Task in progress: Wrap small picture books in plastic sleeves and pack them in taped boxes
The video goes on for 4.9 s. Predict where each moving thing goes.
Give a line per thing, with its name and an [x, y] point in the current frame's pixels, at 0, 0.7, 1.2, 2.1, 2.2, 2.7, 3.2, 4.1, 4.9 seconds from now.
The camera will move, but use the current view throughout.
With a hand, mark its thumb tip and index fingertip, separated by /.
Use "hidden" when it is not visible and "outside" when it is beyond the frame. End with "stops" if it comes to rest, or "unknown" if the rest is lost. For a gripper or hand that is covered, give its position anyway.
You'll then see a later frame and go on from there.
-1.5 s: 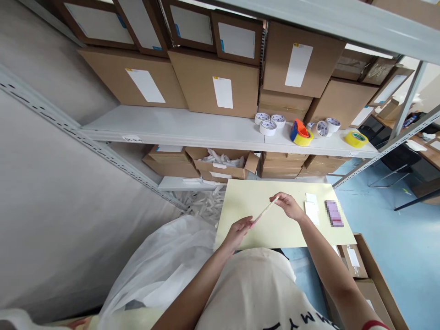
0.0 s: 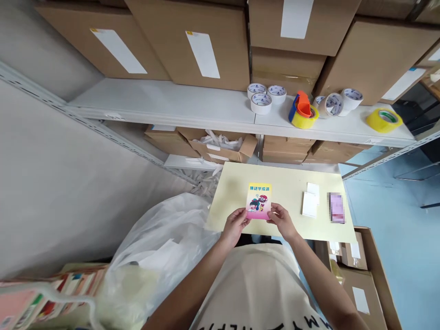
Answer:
small yellow and pink picture book: [258, 201] [236, 196] [230, 191] [231, 180] stops
orange and blue tape dispenser with yellow tape: [303, 111] [303, 111] [303, 111] [303, 111] [303, 111] [303, 111] [303, 111] [297, 161] [288, 199]
left hand: [248, 210]/[249, 211] [231, 205]/[231, 205] [227, 203]/[227, 198] [228, 193]/[226, 186] [228, 194]/[225, 186] [224, 199]/[223, 194] [266, 154]/[267, 149] [295, 171]/[286, 164] [285, 203]/[278, 202]
right hand: [267, 212]/[267, 205] [244, 209]/[246, 201] [236, 204]/[239, 197] [236, 193]/[240, 184] [238, 195]/[243, 186] [251, 210]/[255, 207] [302, 147]/[304, 146] [304, 176]/[311, 166] [292, 212]/[297, 204]

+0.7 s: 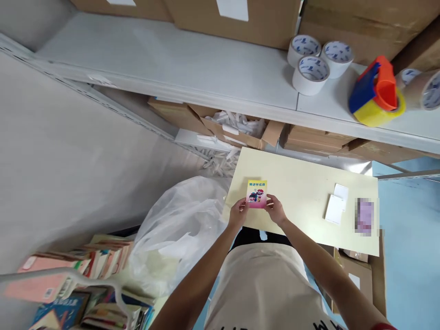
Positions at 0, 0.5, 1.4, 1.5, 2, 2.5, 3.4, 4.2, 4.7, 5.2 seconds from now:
small yellow and pink picture book: [256, 193] [249, 184] [249, 170] stops
orange and blue tape dispenser with yellow tape: [376, 93] [376, 93] [376, 93] [376, 93] [376, 93] [376, 93] [346, 172] [310, 200] [312, 196] [315, 198]
left hand: [251, 202]/[250, 200] [244, 195]/[244, 189] [244, 183]/[243, 174] [245, 184]/[242, 174] [241, 191]/[240, 185] [306, 155]/[306, 148] [349, 192]/[332, 175] [310, 208]/[300, 202] [309, 205]/[301, 202] unknown
right hand: [264, 206]/[265, 196] [254, 197]/[257, 189] [254, 184]/[259, 174] [256, 187]/[261, 177] [271, 209]/[274, 204] [363, 156]/[360, 151] [355, 195]/[362, 179] [314, 216]/[319, 206] [315, 214]/[321, 204] [305, 225]/[306, 216]

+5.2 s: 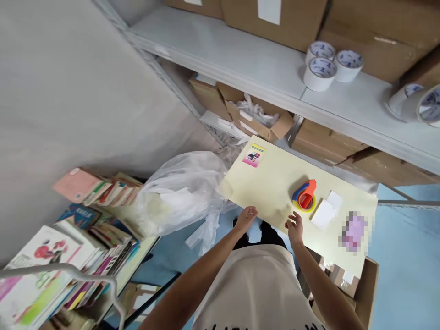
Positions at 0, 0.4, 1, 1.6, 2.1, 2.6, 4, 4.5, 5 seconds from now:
translucent white plastic sleeve: hidden hidden [176, 206] [164, 201] [108, 202] [56, 209] [216, 217] [253, 194] [260, 196]
right hand: [288, 220]/[292, 213] [243, 215]/[247, 210] [182, 208]/[187, 202] [164, 191]/[162, 190] [57, 188]/[60, 179] [30, 168]/[57, 157] [280, 221]/[284, 225] [281, 216]/[284, 221] [275, 218]/[275, 206]

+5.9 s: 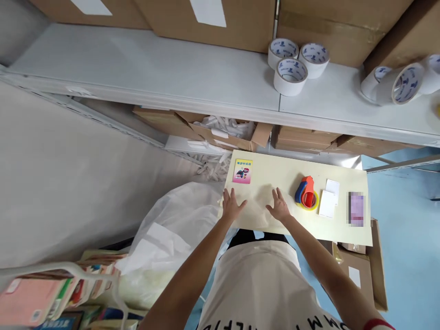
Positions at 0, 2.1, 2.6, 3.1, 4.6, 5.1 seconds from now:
small yellow and pink picture book: [242, 171] [278, 207] [278, 207] [286, 211] [279, 209] [272, 203]
translucent white plastic sleeve: [253, 204] [262, 208] [261, 205] [264, 205] [274, 209] [268, 204]
left hand: [247, 200]/[232, 188] [273, 224]/[275, 209] [273, 227]/[275, 212] [287, 226]/[285, 212] [273, 209]/[274, 214] [266, 207]/[270, 208]
right hand: [267, 205]/[271, 190] [285, 220]/[292, 208] [284, 216]/[287, 213] [291, 221]/[293, 221] [282, 219]/[283, 211] [265, 217]/[269, 208]

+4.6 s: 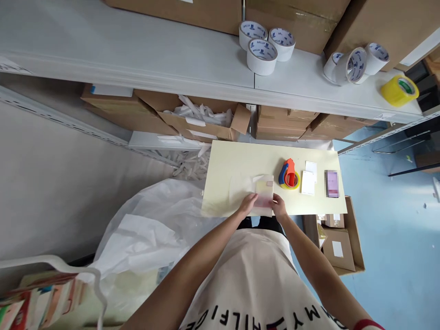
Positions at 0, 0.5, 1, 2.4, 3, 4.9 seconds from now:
small yellow and pink picture book: [263, 193] [255, 190] [251, 190] [241, 181] [208, 151] [219, 197]
translucent white plastic sleeve: [258, 194] [252, 191] [251, 191] [241, 182] [208, 152] [219, 197]
left hand: [258, 193]/[260, 199] [250, 191]/[255, 194] [248, 198]/[248, 199] unknown
right hand: [267, 201]/[268, 195] [251, 202]/[254, 194] [256, 206]/[260, 197] [249, 197]/[250, 191] [223, 173]/[227, 166] unknown

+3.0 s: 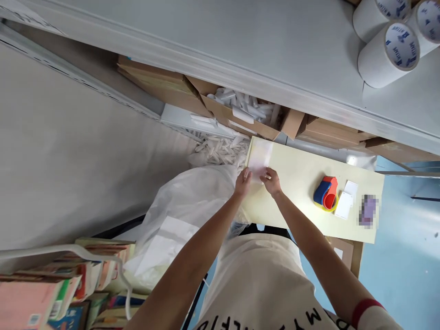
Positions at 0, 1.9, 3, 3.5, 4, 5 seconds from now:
translucent white plastic sleeve: [258, 160] [261, 151] stops
left hand: [251, 172]/[250, 167] outside outside outside unknown

